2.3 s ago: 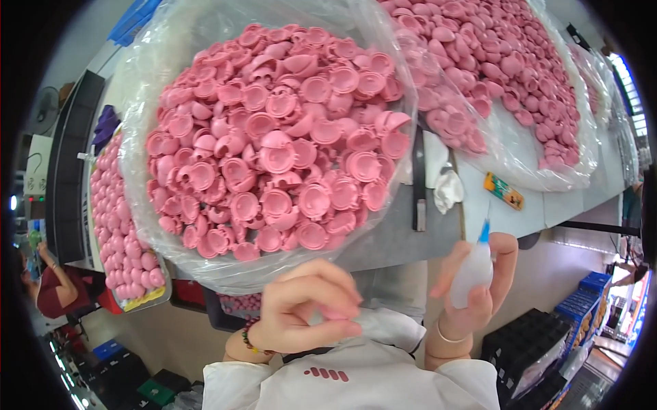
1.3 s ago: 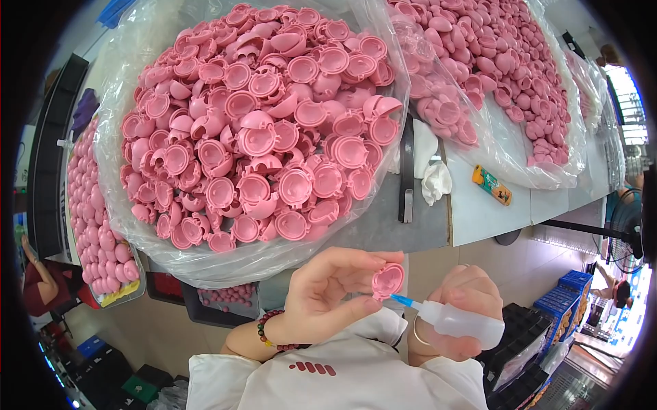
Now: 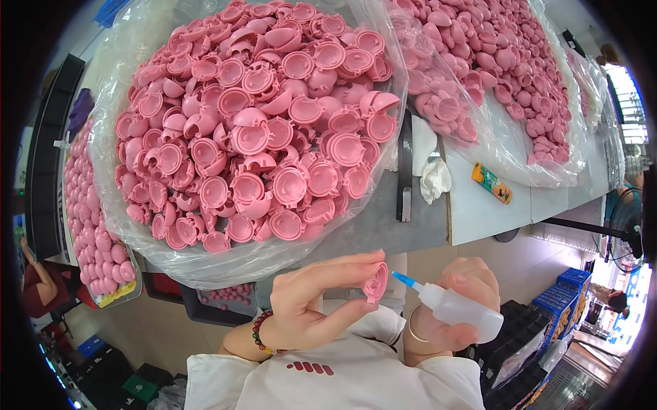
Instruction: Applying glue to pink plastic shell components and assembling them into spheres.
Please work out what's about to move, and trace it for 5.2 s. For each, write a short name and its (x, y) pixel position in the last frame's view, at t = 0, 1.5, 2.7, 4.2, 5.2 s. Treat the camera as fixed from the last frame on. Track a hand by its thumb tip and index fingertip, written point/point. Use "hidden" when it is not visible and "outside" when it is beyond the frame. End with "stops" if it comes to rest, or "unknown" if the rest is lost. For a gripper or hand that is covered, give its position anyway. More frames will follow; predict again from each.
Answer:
glue bottle with blue tip: (460, 310) (551, 197) (551, 197) (551, 197) (505, 203)
pink shell half with tabs: (377, 282) (373, 290) (394, 296) (374, 302) (352, 295)
pink dome shell half: hidden hidden (405, 294) (377, 306) (359, 295)
left hand: (371, 305)/(370, 270) (366, 321)/(364, 268) (386, 310)/(394, 273) (365, 325)/(395, 286) (367, 333)/(373, 275)
right hand: (463, 355)/(450, 277) (527, 130)/(533, 110) (399, 298)/(410, 281) (484, 276)/(507, 267) (496, 208)/(512, 194)

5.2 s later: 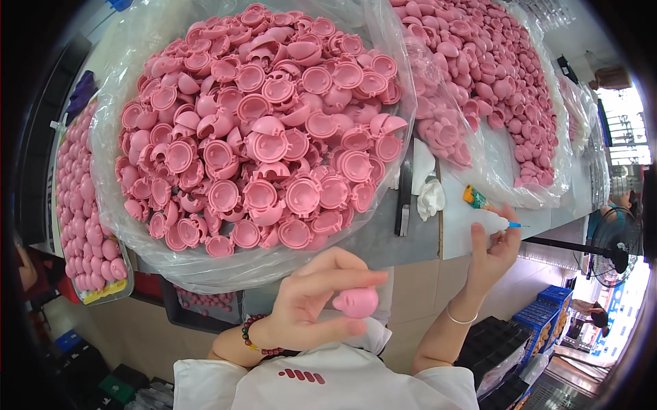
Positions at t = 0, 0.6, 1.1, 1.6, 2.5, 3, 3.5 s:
glue bottle with blue tip: (492, 221) (489, 224) (489, 224) (490, 222) (497, 255) (499, 239) (528, 214)
pink shell half with tabs: (354, 302) (374, 318) (287, 334) hidden hidden hidden hidden
pink dome shell half: (360, 302) (377, 320) (292, 335) hidden hidden hidden hidden
crumpled white tissue: (430, 199) (443, 249) (438, 192) (434, 197) stops
metal tray with yellow liner: (87, 205) (87, 205) (87, 205) (87, 205) (87, 205) (76, 240) (99, 380)
left hand: (368, 338)/(375, 284) (379, 327)/(381, 297) (292, 350)/(277, 309) (77, 224)/(69, 209) (62, 286)/(51, 283) (110, 303)/(103, 283) outside
right hand: (483, 226)/(498, 213) (442, 254)/(448, 251) (428, 234)/(435, 224) (475, 219)/(486, 208) (500, 251)/(495, 239) (508, 237)/(500, 219) (540, 220)/(535, 204)

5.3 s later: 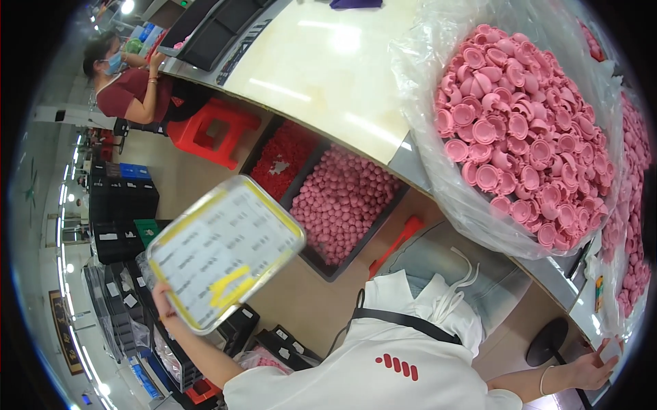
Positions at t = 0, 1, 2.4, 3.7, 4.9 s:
glue bottle with blue tip: hidden (595, 322) (527, 319) (524, 319) hidden
metal tray with yellow liner: (226, 252) (349, 79) stops
orange and green lighter: (598, 293) (598, 293) (530, 333) (534, 334) (598, 294)
left hand: (171, 284)/(176, 266) (454, 312)/(472, 290) (524, 325)/(534, 316) stops

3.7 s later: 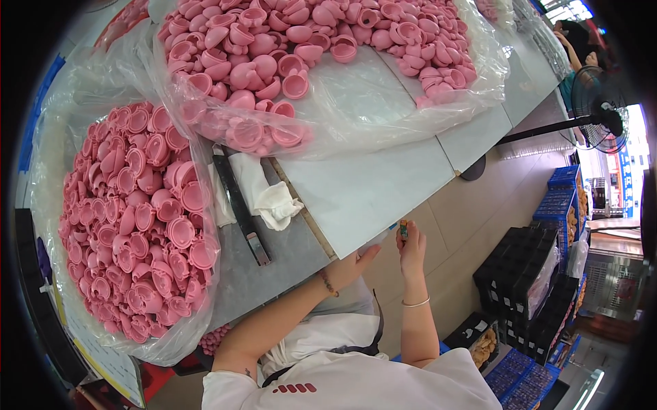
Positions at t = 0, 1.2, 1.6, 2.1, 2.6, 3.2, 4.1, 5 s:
glue bottle with blue tip: (376, 240) hidden (400, 243) (486, 228) (346, 243) (353, 251) (359, 258) (356, 258)
orange and green lighter: (403, 232) (365, 168) stops
pink shell half with tabs: hidden hidden hidden hidden (152, 292) (147, 335) (250, 324) (252, 314)
left hand: (376, 248)/(374, 230) (382, 247)/(379, 228) (390, 251)/(394, 228) (246, 354)/(228, 350) (162, 302)/(142, 293) (152, 360)/(140, 327) (248, 347)/(226, 294) (257, 333)/(226, 290)
right hand: (415, 220)/(403, 238) (439, 200)/(444, 183) (403, 247)/(393, 237) (493, 236)/(484, 203) (331, 242)/(345, 218) (377, 252)/(344, 220) (365, 264)/(330, 231) (372, 262)/(326, 234)

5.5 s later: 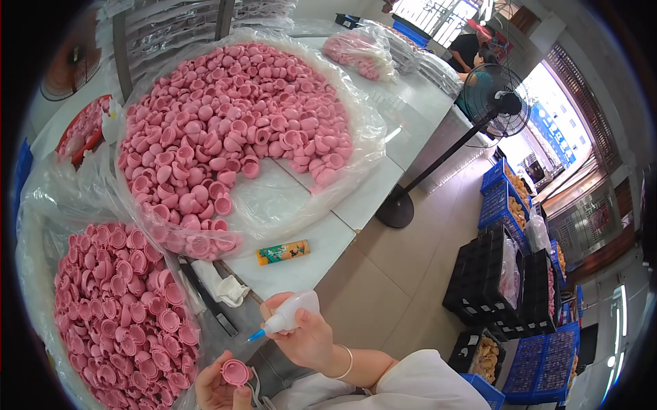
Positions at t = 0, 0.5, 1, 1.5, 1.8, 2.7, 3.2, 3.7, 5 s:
glue bottle with blue tip: (293, 312) (292, 314) (303, 326) (292, 345) (289, 345) (289, 344) (286, 344) (363, 204) (348, 203)
pink shell half with tabs: (236, 372) (234, 370) (250, 363) (244, 363) (243, 363) (244, 365) (245, 366) (239, 378) (210, 367)
left hand: (243, 385)/(211, 359) (241, 384)/(208, 358) (263, 380)/(233, 358) (257, 379)/(228, 359) (258, 379)/(227, 360) unknown
right hand: (303, 309)/(268, 304) (305, 310)/(268, 306) (325, 316)/(286, 318) (309, 343)/(280, 337) (306, 342)/(278, 336) (313, 341)/(279, 329) (311, 342)/(276, 331) (369, 203)/(378, 186) (246, 240)/(243, 228)

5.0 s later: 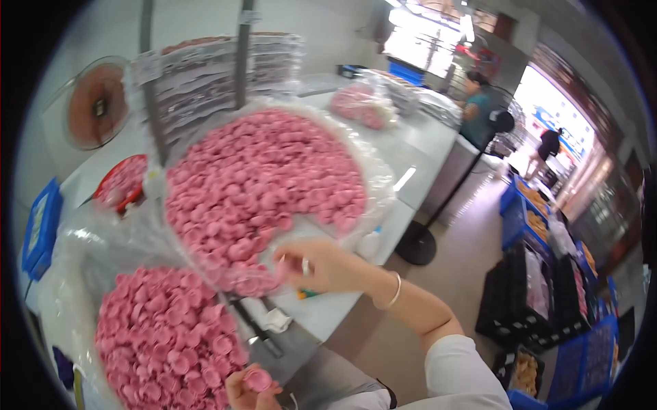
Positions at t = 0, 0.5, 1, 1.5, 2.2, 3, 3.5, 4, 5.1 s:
pink dome shell half: (283, 266) (321, 324) (294, 382) (296, 383) hidden hidden hidden hidden hidden
left hand: (272, 394)/(249, 372) (268, 398)/(242, 373) (287, 393)/(266, 378) (293, 393)/(274, 380) (293, 395)/(280, 384) (295, 409)/(290, 396) outside/(294, 399) (269, 403)/(267, 392) (271, 402)/(257, 386)
right hand: (290, 277)/(286, 268) (318, 330)/(316, 309) (310, 388)/(289, 376) (314, 390)/(295, 378) (307, 394)/(296, 387) outside outside outside/(287, 403) (282, 394)/(273, 381)

